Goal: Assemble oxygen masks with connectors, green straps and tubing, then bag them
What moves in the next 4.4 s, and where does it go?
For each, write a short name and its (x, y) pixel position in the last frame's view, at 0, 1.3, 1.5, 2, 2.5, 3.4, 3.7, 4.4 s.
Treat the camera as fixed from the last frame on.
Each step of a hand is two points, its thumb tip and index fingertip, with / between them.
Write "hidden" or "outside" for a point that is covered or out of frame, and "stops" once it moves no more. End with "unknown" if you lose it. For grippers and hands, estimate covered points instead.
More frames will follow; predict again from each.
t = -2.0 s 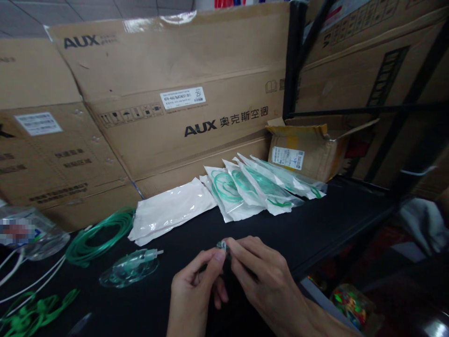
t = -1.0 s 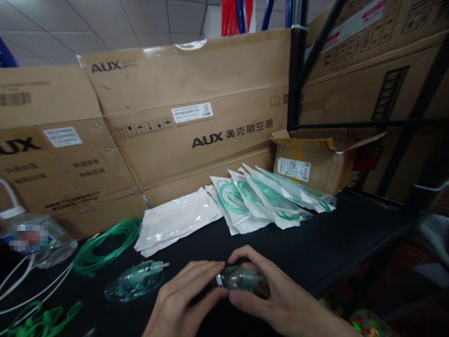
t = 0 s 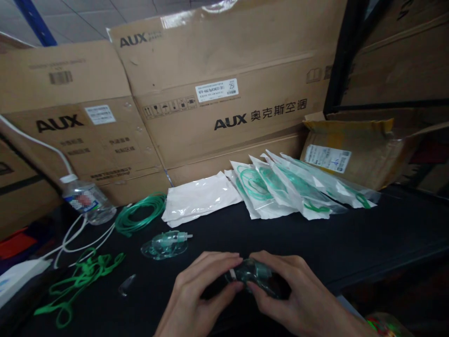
clear green oxygen mask: (253, 274) (248, 276) (245, 275) (233, 269) (216, 257) (175, 240) (173, 243) (170, 242)
metal nose clip: (232, 274) (132, 285) hidden hidden hidden hidden hidden hidden
left hand: (237, 285)/(244, 263) (130, 299)/(135, 269) (134, 294)/(140, 269) (207, 279)/(218, 274) (215, 251)/(220, 252) (158, 250)/(164, 234) stops
right hand: (250, 286)/(245, 284) (248, 282)/(250, 289) (247, 282)/(250, 291) (242, 282)/(228, 259) (225, 271)/(218, 253) (190, 229)/(186, 234) (187, 235)/(181, 233) (186, 240)/(175, 227)

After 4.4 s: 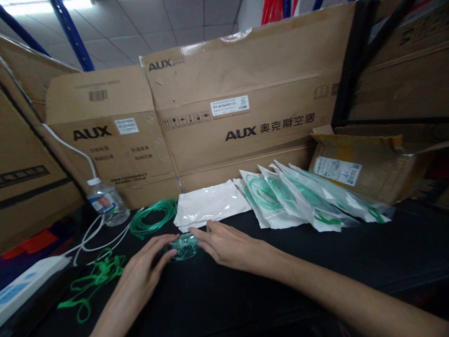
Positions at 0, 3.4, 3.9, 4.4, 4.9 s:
white and clear packaging bag: (340, 195) (310, 152) (246, 181) (244, 178) (236, 176)
clear green oxygen mask: hidden hidden (252, 173) (249, 170) (242, 166)
coiled green tubing: hidden hidden (240, 174) (236, 168) (229, 166)
left hand: (176, 251)/(179, 240) (316, 209)/(298, 196) (232, 170)/(249, 167) (223, 166)/(231, 163) (207, 162)/(219, 161)
right hand: (200, 244)/(189, 231) (327, 130)/(316, 132) (264, 192)/(249, 185) unknown

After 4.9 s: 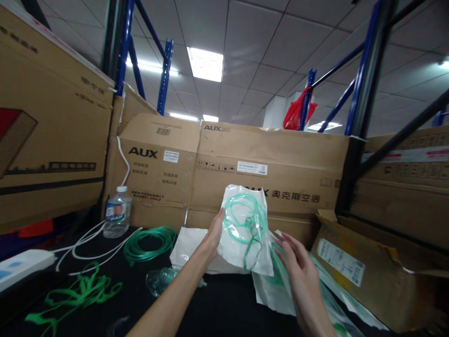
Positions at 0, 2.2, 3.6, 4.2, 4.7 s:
white and clear packaging bag: (246, 229) hidden (207, 248) hidden hidden
clear green oxygen mask: (255, 223) (269, 242) (286, 309) (282, 311) (283, 312)
coiled green tubing: (243, 218) (259, 239) outside stops
green elastic strap: (250, 248) (268, 267) outside outside outside
right hand: (283, 243)/(278, 237) (269, 249)/(267, 253) (311, 332)/outside (311, 336)/outside (310, 333)/outside

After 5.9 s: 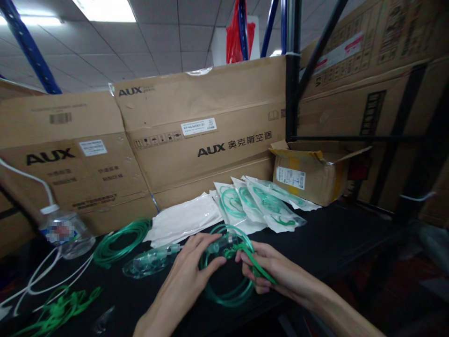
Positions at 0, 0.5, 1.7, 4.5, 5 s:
clear green oxygen mask: (226, 245) (215, 241) (210, 244) hidden hidden
coiled green tubing: (228, 270) (219, 279) (212, 278) (187, 255) (116, 239)
green elastic strap: (257, 265) (245, 256) (264, 271) hidden hidden
left hand: (222, 261)/(224, 240) (216, 252)/(216, 233) (199, 248)/(205, 246) (166, 231)/(172, 230) (109, 229)/(102, 238)
right hand: (239, 253)/(239, 261) (239, 249)/(232, 255) (208, 250)/(207, 245) unknown

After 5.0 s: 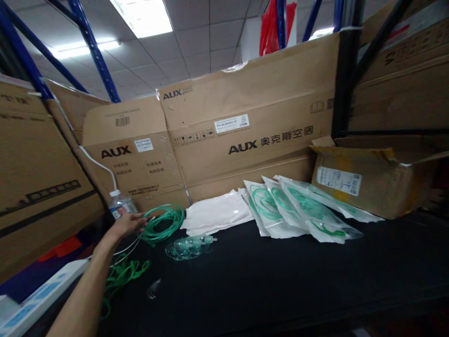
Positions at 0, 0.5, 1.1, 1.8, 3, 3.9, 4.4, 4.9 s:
clear green oxygen mask: hidden (311, 327) (250, 240) (255, 252) (255, 240) (258, 250) (261, 246) (256, 251)
green elastic strap: hidden outside (251, 264) (277, 285) (251, 276) (259, 291) (256, 282) (245, 293)
left hand: (155, 214)/(150, 220) (170, 198)/(164, 198) (249, 247)/(250, 248) (250, 254)/(245, 272) (242, 255)/(238, 271) (266, 279)/(270, 283) (254, 266)/(260, 274) (248, 271)/(253, 281)

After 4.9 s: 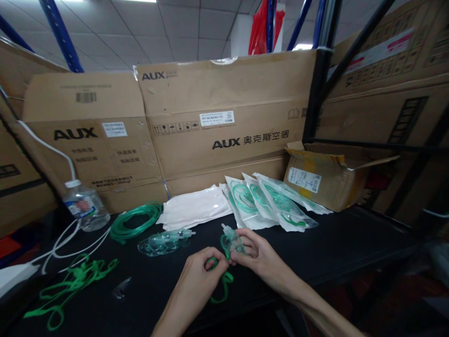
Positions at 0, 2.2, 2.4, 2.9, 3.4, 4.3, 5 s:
clear green oxygen mask: (233, 242) (235, 239) (233, 240) (236, 240) (226, 266) (227, 265) (231, 266)
green elastic strap: (222, 279) (55, 302) (80, 292) stops
left hand: (225, 260)/(229, 269) (101, 255)/(90, 251) (105, 266)/(107, 252) (233, 261)/(233, 260) (222, 250)/(226, 265) (223, 268)/(222, 254) (222, 269)/(216, 259)
right hand: (228, 258)/(232, 240) (234, 253)/(245, 243) (235, 253)/(245, 244) (242, 255)/(244, 232) (227, 278)/(224, 248) (228, 270)/(223, 256) (227, 267)/(220, 257)

